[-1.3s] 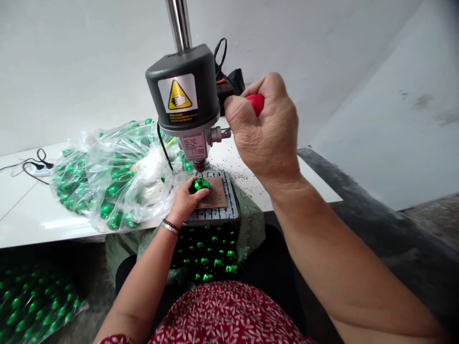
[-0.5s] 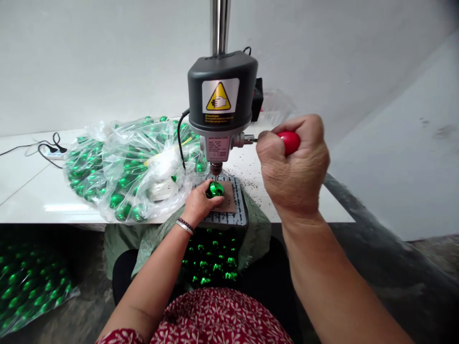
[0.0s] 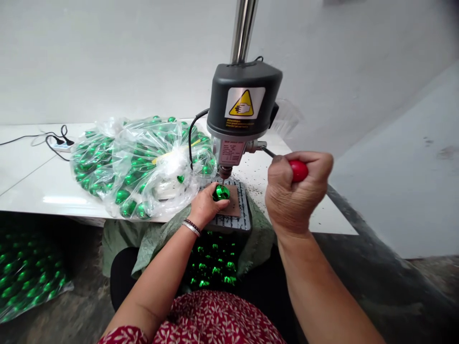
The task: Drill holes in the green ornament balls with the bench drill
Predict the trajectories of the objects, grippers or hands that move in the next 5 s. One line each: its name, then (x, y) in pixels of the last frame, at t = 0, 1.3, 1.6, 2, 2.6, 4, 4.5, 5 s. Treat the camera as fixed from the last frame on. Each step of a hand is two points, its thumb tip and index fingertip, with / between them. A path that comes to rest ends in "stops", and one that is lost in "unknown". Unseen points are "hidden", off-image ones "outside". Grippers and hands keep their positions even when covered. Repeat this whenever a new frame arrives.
drill feed lever with red knob: (297, 170) (316, 115) (317, 115) (317, 117) (314, 119) (306, 159) (295, 177) (294, 178)
shiny green ornament ball: hidden hidden hidden (178, 189) (210, 195) (221, 193) stops
left hand: (227, 201)/(221, 186) (173, 187)/(181, 183) (186, 180)/(187, 171) (183, 197)/(183, 183) (217, 199)/(211, 189) (226, 203)/(222, 183) stops
right hand: (279, 157)/(287, 162) (288, 111)/(299, 116) (287, 110)/(297, 115) (287, 112)/(298, 117) (288, 108)/(300, 117) (286, 148)/(292, 154) (276, 164)/(283, 168) (277, 161)/(283, 164)

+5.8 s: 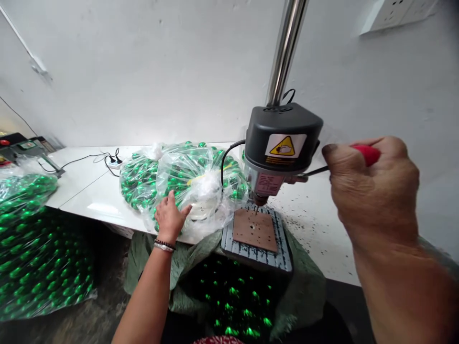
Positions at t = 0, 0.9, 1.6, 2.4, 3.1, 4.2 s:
drill feed lever with red knob: (366, 155) (372, 159) (370, 160) (370, 160) (368, 162) (369, 167)
shiny green ornament ball: hidden (204, 202) (226, 216) (242, 218) (246, 218) (250, 218)
left hand: (189, 206)/(178, 193) (203, 206)/(210, 202) (223, 215)/(226, 204) (247, 227)/(244, 208) (251, 224)/(245, 206) (254, 227)/(251, 211)
right hand: (322, 147)/(339, 153) (335, 149)/(341, 155) (335, 143)/(349, 159) (341, 144)/(353, 160) (341, 150)/(355, 161) (335, 153)/(352, 165)

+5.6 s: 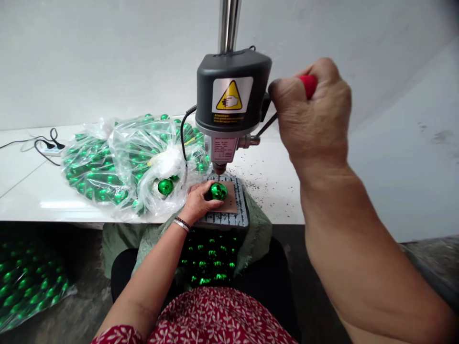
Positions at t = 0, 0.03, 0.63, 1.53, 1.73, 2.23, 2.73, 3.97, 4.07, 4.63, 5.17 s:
drill feed lever with red knob: (306, 87) (307, 90) (306, 133) (304, 135) (302, 133) (303, 124) (303, 124) (303, 84) (302, 83) (305, 82) (301, 117)
left hand: (220, 202)/(218, 184) (220, 203)/(218, 184) (221, 202)/(218, 185) (222, 197)/(219, 185) (221, 192)/(219, 184) (220, 189)/(220, 184) (219, 196)/(216, 182) (214, 187)/(211, 178) (214, 187)/(211, 179) (222, 194)/(216, 181) (222, 197)/(215, 181)
right hand: (278, 79)/(293, 97) (278, 80)/(292, 99) (284, 126)/(286, 135) (284, 127)/(288, 136) (282, 125)/(289, 136) (282, 117)/(293, 126) (288, 117)/(295, 126) (283, 78)/(306, 94) (282, 77)/(305, 93) (285, 77)/(306, 90) (276, 115)/(292, 120)

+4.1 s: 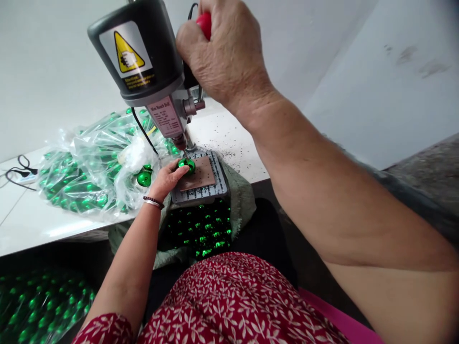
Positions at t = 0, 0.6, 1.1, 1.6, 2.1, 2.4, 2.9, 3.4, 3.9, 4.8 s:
drill feed lever with red knob: (204, 26) (204, 23) (214, 62) (220, 96) (221, 119) (220, 142) (215, 47) (216, 50) (213, 53) (203, 15)
shiny green ornament ball: (186, 167) (192, 167) (193, 170) (194, 169) (194, 169) (194, 170) (189, 183) hidden hidden hidden
shiny green ornament ball: (144, 178) (144, 178) (144, 178) (144, 178) (144, 178) (144, 178) (144, 178) (144, 181) (144, 176) (182, 167)
left hand: (187, 166)/(186, 160) (197, 171)/(191, 161) (198, 174)/(191, 161) (200, 174)/(193, 161) (200, 174)/(195, 164) (199, 174)/(194, 165) (194, 192)/(191, 177) (139, 183)/(146, 177) (147, 176)/(147, 171) (187, 168)/(179, 160)
right hand: (186, 25)/(207, 35) (187, 24)/(206, 31) (194, 69)/(207, 69) (206, 96)/(211, 97) (205, 113)/(213, 115) (206, 132)/(214, 133) (199, 52)/(206, 55) (199, 53)/(205, 62) (197, 59)/(205, 64) (184, 20)/(198, 25)

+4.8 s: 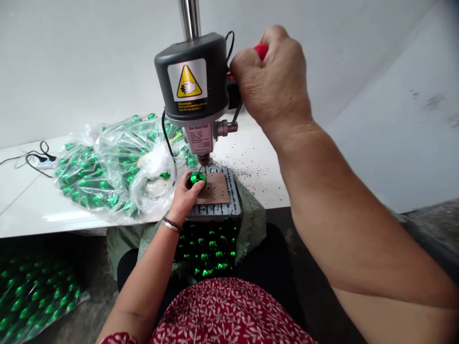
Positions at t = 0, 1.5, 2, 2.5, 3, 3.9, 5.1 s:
drill feed lever with red knob: (260, 53) (264, 52) (267, 89) (265, 130) (259, 153) (267, 71) (263, 72)
shiny green ornament ball: (196, 180) (208, 182) (208, 183) (208, 184) (209, 183) hidden hidden
left hand: (202, 181)/(194, 172) (211, 186)/(208, 175) (212, 189)/(209, 177) (212, 189)/(208, 176) (212, 190)/(209, 177) (174, 203)/(177, 193) unknown
right hand: (239, 52)/(255, 61) (244, 50)/(260, 60) (243, 91)/(261, 93) (248, 126)/(255, 129) (242, 146)/(248, 150) (245, 71)/(253, 85) (240, 75)/(253, 80)

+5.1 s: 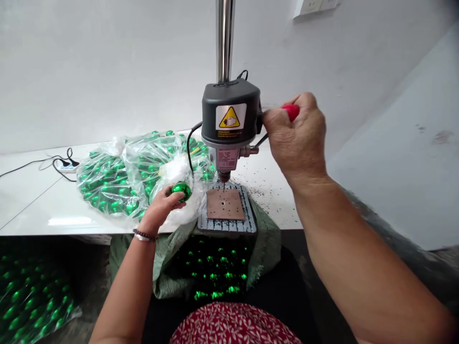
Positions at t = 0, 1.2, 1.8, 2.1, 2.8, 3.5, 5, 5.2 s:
drill feed lever with red knob: (290, 112) (285, 94) (283, 94) (283, 92) (294, 129) (290, 163) (291, 109) (289, 110)
right hand: (269, 112)/(281, 117) (269, 90)/(282, 101) (266, 89)/(280, 101) (267, 88)/(278, 100) (275, 126)/(287, 131) (274, 156)/(280, 159) (271, 108)/(275, 116) (265, 112)/(274, 115)

